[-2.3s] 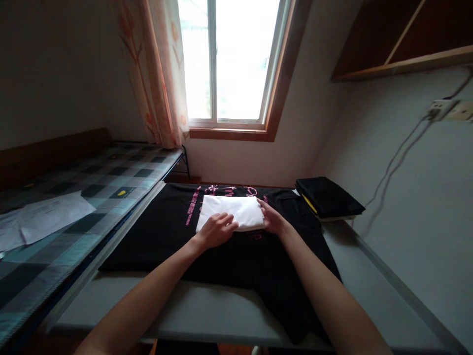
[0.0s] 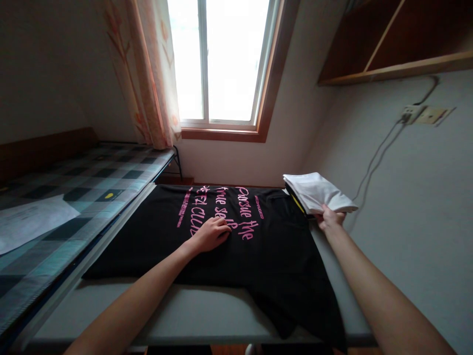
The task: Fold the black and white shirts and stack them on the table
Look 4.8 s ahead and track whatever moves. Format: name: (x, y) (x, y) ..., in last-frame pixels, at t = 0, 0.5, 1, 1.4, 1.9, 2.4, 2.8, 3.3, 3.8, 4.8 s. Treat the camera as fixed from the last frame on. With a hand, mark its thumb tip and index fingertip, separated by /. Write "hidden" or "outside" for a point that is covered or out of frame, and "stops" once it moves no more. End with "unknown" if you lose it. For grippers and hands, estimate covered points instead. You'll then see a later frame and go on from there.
black T-shirt with pink lettering: (225, 242) (225, 242) (225, 242) (225, 242) (225, 242) (220, 231) stops
left hand: (228, 233)/(231, 234) (228, 233)/(232, 232) (217, 221)/(214, 209) (187, 217)/(180, 206) (161, 225)/(154, 213) (162, 222)/(154, 210) (159, 222)/(153, 211) (159, 223)/(153, 211) (159, 224)/(152, 213) (150, 223)/(143, 218)

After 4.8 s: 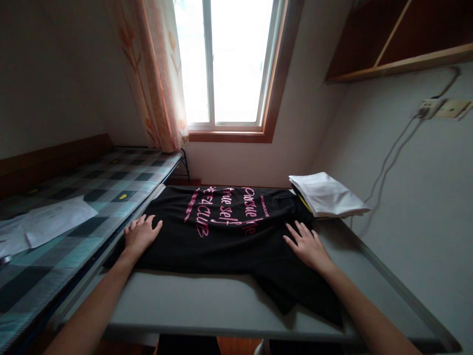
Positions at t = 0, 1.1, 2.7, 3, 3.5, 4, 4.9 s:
black T-shirt with pink lettering: (226, 230) (227, 229) (226, 232) (227, 233) (226, 235) (221, 214) (223, 215)
left hand: (160, 222)/(154, 217) (146, 219)/(145, 218) (169, 202)/(166, 199) (173, 196)/(169, 195) (171, 193)/(175, 191) (172, 175)/(165, 167) (171, 213)/(167, 204)
right hand: (287, 238)/(288, 225) (310, 235)/(309, 237) (277, 199)/(278, 198) (280, 195)/(283, 195) (280, 194)/(279, 190) (266, 181)/(273, 174) (273, 209)/(277, 202)

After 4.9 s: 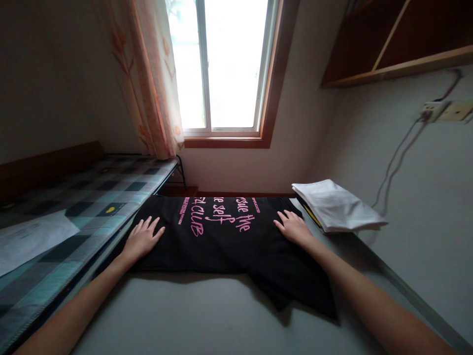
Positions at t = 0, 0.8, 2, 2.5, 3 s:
black T-shirt with pink lettering: (221, 229) (221, 228) (222, 229) (222, 229) (219, 219)
left hand: (162, 229)/(157, 219) (141, 222)/(136, 218) (138, 223)/(138, 217) (147, 229)/(149, 213) unknown
right hand: (276, 222)/(279, 213) (294, 221)/(291, 218) (307, 243)/(303, 233) (284, 234)/(281, 223) (269, 218)/(267, 213)

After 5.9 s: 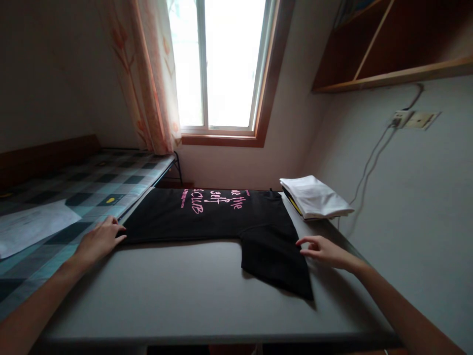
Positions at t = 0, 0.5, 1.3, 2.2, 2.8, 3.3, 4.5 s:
left hand: (126, 234)/(127, 233) (230, 245)/(238, 232) (254, 267)/(262, 258) (237, 217)/(245, 210) (233, 215)/(235, 211) (233, 216)/(234, 211) (230, 214)/(233, 210)
right hand: (300, 254)/(296, 248) (273, 218)/(270, 217) (277, 220)/(274, 219) (285, 216)/(282, 215) (281, 220)/(279, 211) (263, 223)/(261, 212) (279, 216)/(276, 211)

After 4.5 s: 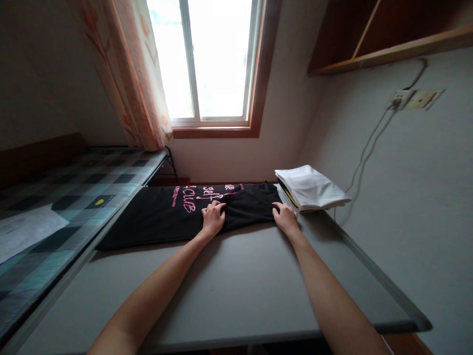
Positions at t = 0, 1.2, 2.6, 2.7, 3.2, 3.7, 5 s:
left hand: (223, 210)/(227, 205) (235, 200)/(242, 196) (247, 232)/(252, 221) (247, 233)/(253, 224) (234, 221)/(238, 212) (235, 223)/(232, 207) unknown
right hand: (274, 209)/(272, 204) (275, 207)/(273, 202) (273, 205)/(268, 202) (259, 208)/(252, 203) (256, 215)/(262, 205) (274, 215)/(270, 207) (255, 217)/(255, 208)

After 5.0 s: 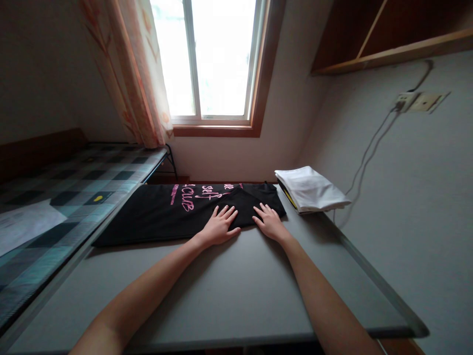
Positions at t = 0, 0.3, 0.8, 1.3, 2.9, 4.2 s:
black T-shirt with pink lettering: (205, 210) (205, 210) (205, 210) (203, 210) (201, 224) (203, 206)
right hand: (253, 217)/(253, 208) (253, 217)/(253, 208) (254, 216)/(254, 208) (245, 226)/(243, 222) (305, 255)/(292, 255) (276, 201)/(276, 199)

